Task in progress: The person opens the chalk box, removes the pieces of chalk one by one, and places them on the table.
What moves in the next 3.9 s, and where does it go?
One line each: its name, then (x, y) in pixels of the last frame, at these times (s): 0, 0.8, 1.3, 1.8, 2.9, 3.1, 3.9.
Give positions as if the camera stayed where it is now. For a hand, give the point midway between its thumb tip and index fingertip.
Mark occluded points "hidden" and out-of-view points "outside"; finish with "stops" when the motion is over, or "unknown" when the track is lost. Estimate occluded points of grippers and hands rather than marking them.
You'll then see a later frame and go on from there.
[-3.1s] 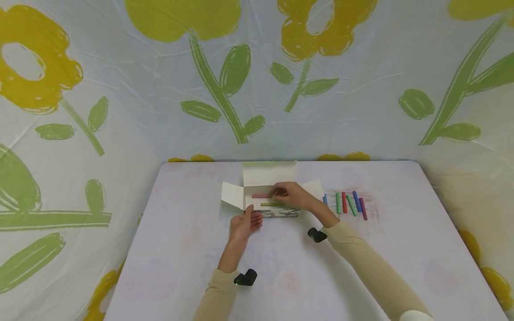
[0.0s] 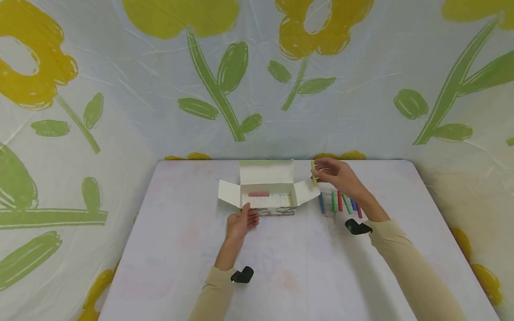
yellow chalk stick: (314, 172) (332, 194) (329, 214) (329, 224) stops
right hand: (323, 169) (341, 189) (338, 210) (338, 219) (342, 191) (338, 183) (308, 177)

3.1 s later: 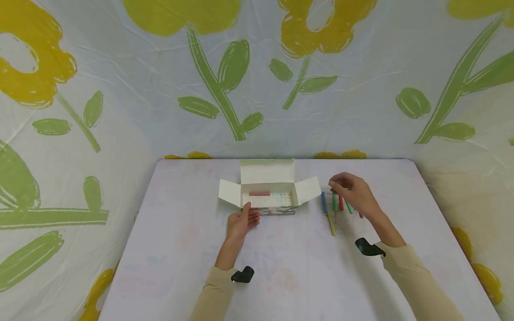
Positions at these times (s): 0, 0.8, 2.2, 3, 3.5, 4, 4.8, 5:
brown chalk stick: hidden hidden hidden hidden (261, 204) (269, 201) (288, 183) (297, 179)
right hand: (339, 183) (310, 176) (274, 204) (269, 207) (269, 206) (276, 200) (299, 185) (307, 181)

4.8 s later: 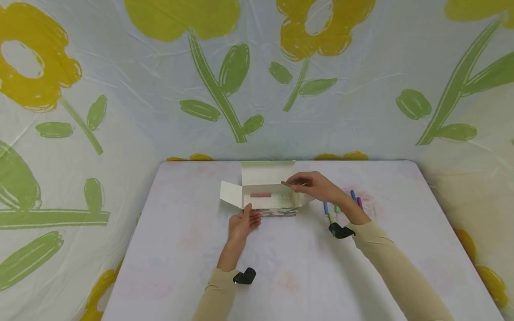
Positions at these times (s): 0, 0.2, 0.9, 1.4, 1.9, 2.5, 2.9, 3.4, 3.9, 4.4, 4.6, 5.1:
brown chalk stick: (288, 185) (297, 181) (332, 182) (342, 200) (345, 218) (343, 227) stops
right hand: (299, 186) (307, 183) (341, 182) (351, 199) (353, 217) (351, 224) (352, 211) (348, 194) (337, 180) (320, 177) (315, 176) (295, 182)

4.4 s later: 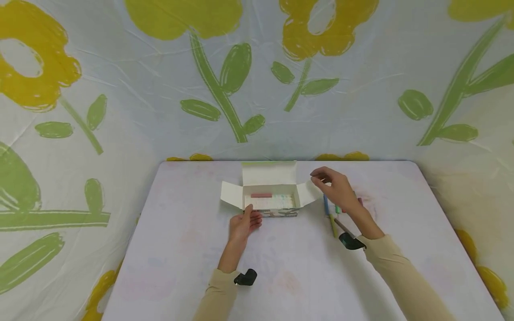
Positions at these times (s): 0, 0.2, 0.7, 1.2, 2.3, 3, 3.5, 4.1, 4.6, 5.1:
blue chalk stick: hidden hidden hidden hidden hidden (266, 203) (275, 193) (304, 182) (328, 181) (350, 199)
right hand: (321, 177) (316, 176) (296, 183) (281, 196) (273, 209) (274, 204) (283, 194) (310, 180) (336, 178) (358, 196)

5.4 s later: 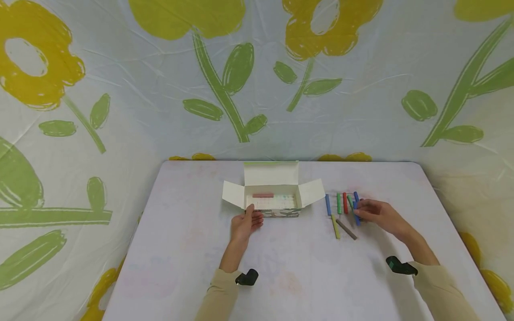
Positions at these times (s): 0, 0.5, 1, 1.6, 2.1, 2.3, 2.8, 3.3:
blue chalk stick: (357, 213) (355, 226) stops
right hand: (364, 210) (361, 223) (360, 216) (351, 189) (330, 177) (320, 177) (296, 183) (276, 194)

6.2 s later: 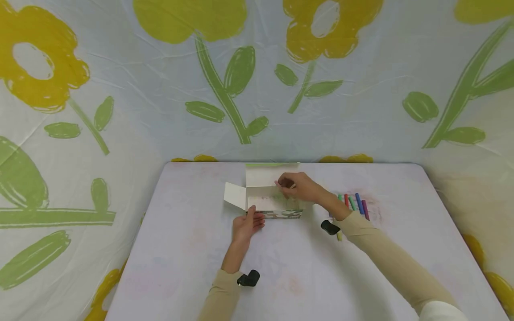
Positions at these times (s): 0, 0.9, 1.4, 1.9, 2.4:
pink chalk stick: (281, 189) (326, 186) (348, 198) (362, 213) (367, 230)
right hand: (287, 188) (334, 184) (358, 194) (371, 210) (374, 225)

